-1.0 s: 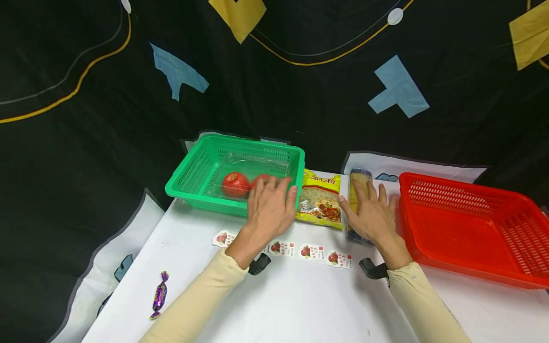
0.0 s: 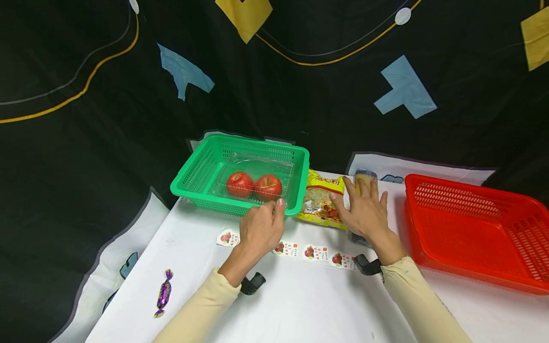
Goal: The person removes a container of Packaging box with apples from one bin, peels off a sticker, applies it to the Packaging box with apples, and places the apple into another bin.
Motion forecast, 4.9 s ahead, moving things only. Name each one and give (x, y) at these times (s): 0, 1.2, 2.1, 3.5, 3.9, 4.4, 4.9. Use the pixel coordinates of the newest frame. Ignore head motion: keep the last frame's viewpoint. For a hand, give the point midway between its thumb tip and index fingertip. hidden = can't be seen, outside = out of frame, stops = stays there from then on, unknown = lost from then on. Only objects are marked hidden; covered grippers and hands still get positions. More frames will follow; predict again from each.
left hand: (274, 211) (261, 212) stops
right hand: (332, 186) (321, 188) (306, 187) (282, 181) (275, 179) (265, 174) (257, 170)

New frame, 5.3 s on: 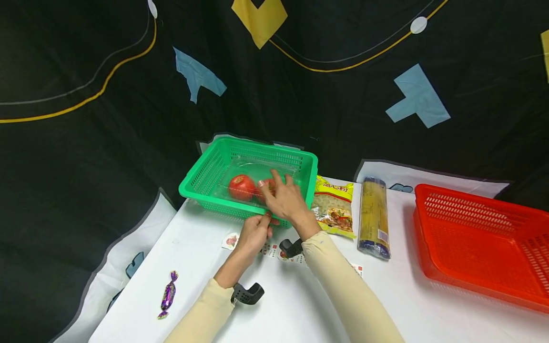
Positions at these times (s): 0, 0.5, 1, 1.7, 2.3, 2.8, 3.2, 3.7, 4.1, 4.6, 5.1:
right hand: (260, 174) (264, 174) (268, 178) (268, 179) (272, 174) (274, 168) (279, 167) (283, 167) (287, 168) (292, 170) (298, 172)

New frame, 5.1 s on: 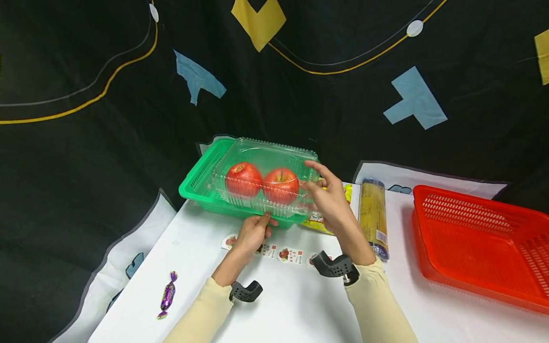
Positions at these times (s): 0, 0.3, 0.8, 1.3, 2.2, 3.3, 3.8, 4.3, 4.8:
clear plastic box with two apples: (264, 177) (266, 179) (271, 182) (276, 188) (286, 201) (301, 215) (306, 225) (311, 235) (319, 248)
right hand: (297, 173) (300, 174) (309, 178) (314, 184) (327, 197) (347, 212) (353, 221) (358, 232) (366, 246)

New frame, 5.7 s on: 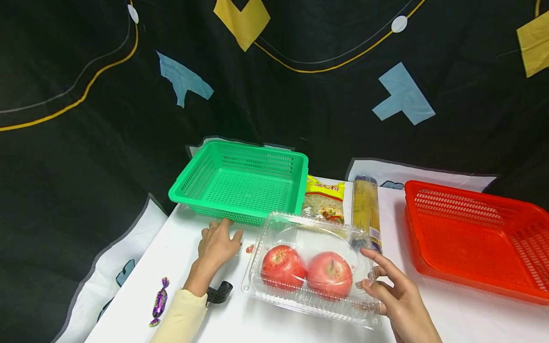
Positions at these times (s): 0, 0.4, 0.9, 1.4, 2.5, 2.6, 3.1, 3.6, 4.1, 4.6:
clear plastic box with two apples: (311, 268) (312, 272) (312, 277) (310, 283) (310, 288) stops
white strip of fruit stickers: (250, 249) (250, 249) (250, 249) (285, 251) (293, 239) (292, 239) (291, 248) (290, 241) stops
fruit label sticker: hidden hidden hidden (237, 239) (245, 227) (246, 225) (253, 222) (265, 218) (269, 220) (276, 220)
left hand: (231, 225) (227, 230) (228, 235) (230, 229) (235, 216) (235, 214) (241, 207) (252, 207) (254, 208) (261, 208)
right hand: (354, 264) (354, 268) (353, 273) (352, 280) (347, 290) (347, 291) (346, 295) (345, 299) (345, 298) (347, 283)

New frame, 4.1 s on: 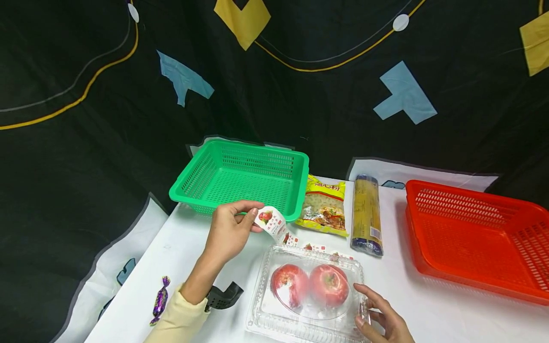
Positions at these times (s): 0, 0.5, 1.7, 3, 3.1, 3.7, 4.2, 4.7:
white strip of fruit stickers: (291, 239) (293, 239) (309, 247) (316, 252) (316, 252) (312, 241) (304, 240) (299, 239)
fruit label sticker: (269, 220) (276, 220) (315, 237) (321, 249) (321, 250) (329, 249) (328, 260) (316, 265)
left hand: (254, 207) (261, 208) (304, 227) (314, 236) (313, 235) (296, 222) (271, 214) (248, 215)
right hand: (345, 298) (347, 283) (318, 237) (318, 245) (318, 245) (318, 252) (321, 257) (323, 259)

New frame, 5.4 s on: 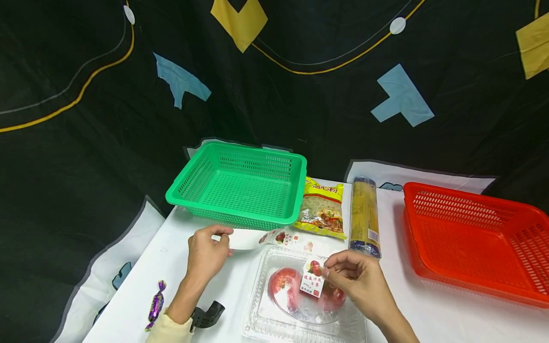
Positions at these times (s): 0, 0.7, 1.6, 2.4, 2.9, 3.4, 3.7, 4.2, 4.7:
fruit label sticker: (313, 278) (309, 287) (309, 292) stops
left hand: (223, 232) (218, 228) (222, 226) (223, 228) (227, 233) (250, 250) (259, 279) (265, 286) (265, 286)
right hand: (317, 270) (313, 278) (308, 284) (302, 286) (301, 290) (299, 290) (297, 290) (296, 309) (311, 292)

